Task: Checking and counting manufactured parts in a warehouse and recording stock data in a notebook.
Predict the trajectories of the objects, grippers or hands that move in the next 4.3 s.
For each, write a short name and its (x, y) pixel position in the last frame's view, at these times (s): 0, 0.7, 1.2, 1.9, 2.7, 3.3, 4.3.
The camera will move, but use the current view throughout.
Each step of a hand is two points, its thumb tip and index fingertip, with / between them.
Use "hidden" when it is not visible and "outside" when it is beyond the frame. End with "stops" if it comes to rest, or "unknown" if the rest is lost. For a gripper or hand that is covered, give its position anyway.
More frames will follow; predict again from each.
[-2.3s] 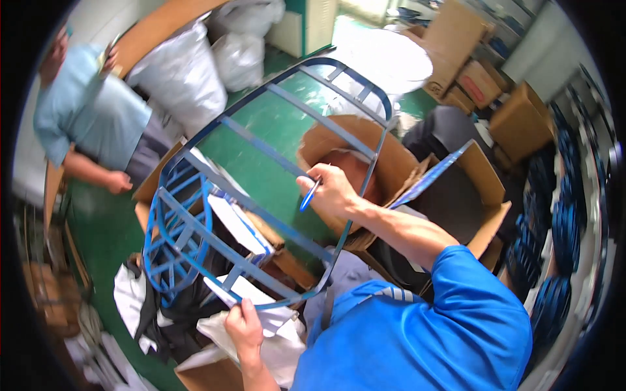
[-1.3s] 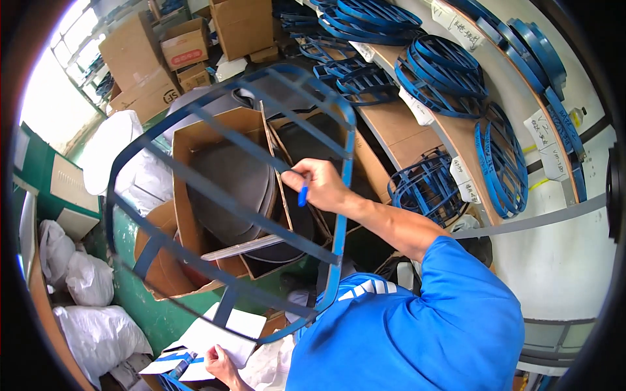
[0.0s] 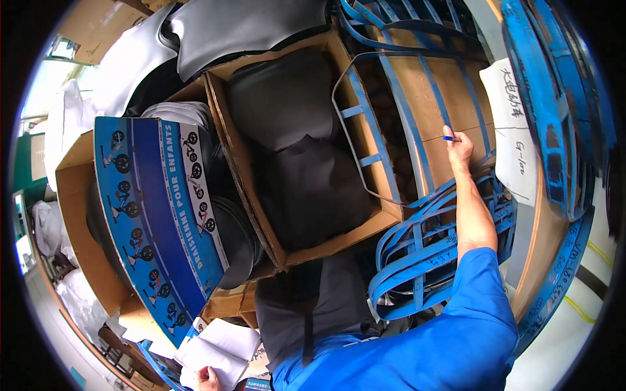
rounded rectangular blue metal frame: (421, 127) (441, 113) (417, 107) stops
oval blue metal frame: (158, 365) (158, 365) (158, 365) (158, 365) (178, 366) (129, 362) (249, 221)
white spiral notebook: (221, 354) (223, 356) (203, 370) outside outside outside (160, 373)
blue ballpoint pen: (451, 138) (461, 130) (389, 73) (155, 375) (161, 362) (112, 356) (315, 263)
left hand: (212, 367)/(209, 368) (219, 369)/(217, 369) (209, 375)/(208, 374) outside outside outside outside/(159, 390)
right hand: (445, 128)/(449, 136) (458, 123)/(458, 121) (381, 55)/(391, 44) (158, 378)/(155, 376) (161, 366)/(159, 358) (113, 362)/(111, 353) (274, 247)/(301, 237)

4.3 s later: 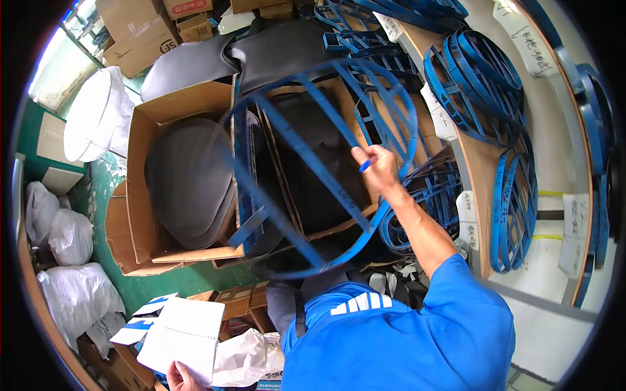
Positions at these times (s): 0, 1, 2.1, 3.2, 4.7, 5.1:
oval blue metal frame: (318, 166) (395, 139) hidden hidden hidden hidden
white spiral notebook: (183, 337) (213, 331) (100, 365) (50, 308) hidden hidden
blue ballpoint pen: (368, 164) (424, 142) (110, 275) hidden hidden hidden
left hand: (178, 364)/(175, 363) (205, 355)/(202, 356) (110, 377)/(105, 377) unknown
right hand: (354, 151)/(359, 156) (418, 136)/(420, 138) (106, 286)/(114, 283) unknown

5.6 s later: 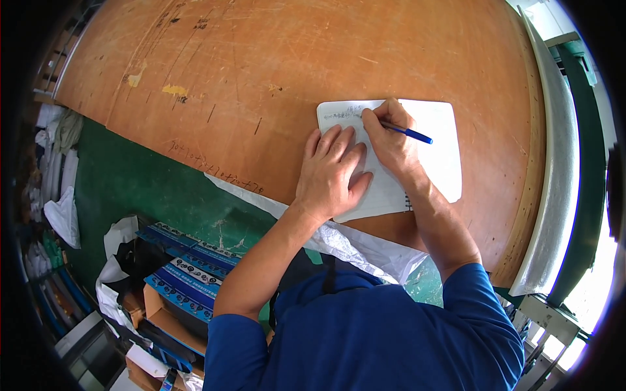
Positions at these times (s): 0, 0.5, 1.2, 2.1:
blue ballpoint pen: (404, 131) (404, 132) (419, 122) (374, 91)
left hand: (366, 176)/(363, 147) (365, 176)/(362, 148) (363, 171)/(358, 144) (342, 116)/(338, 110)
right hand: (368, 112)/(375, 119) (373, 111)/(380, 119) (384, 106)/(389, 111) (381, 133)/(382, 126)

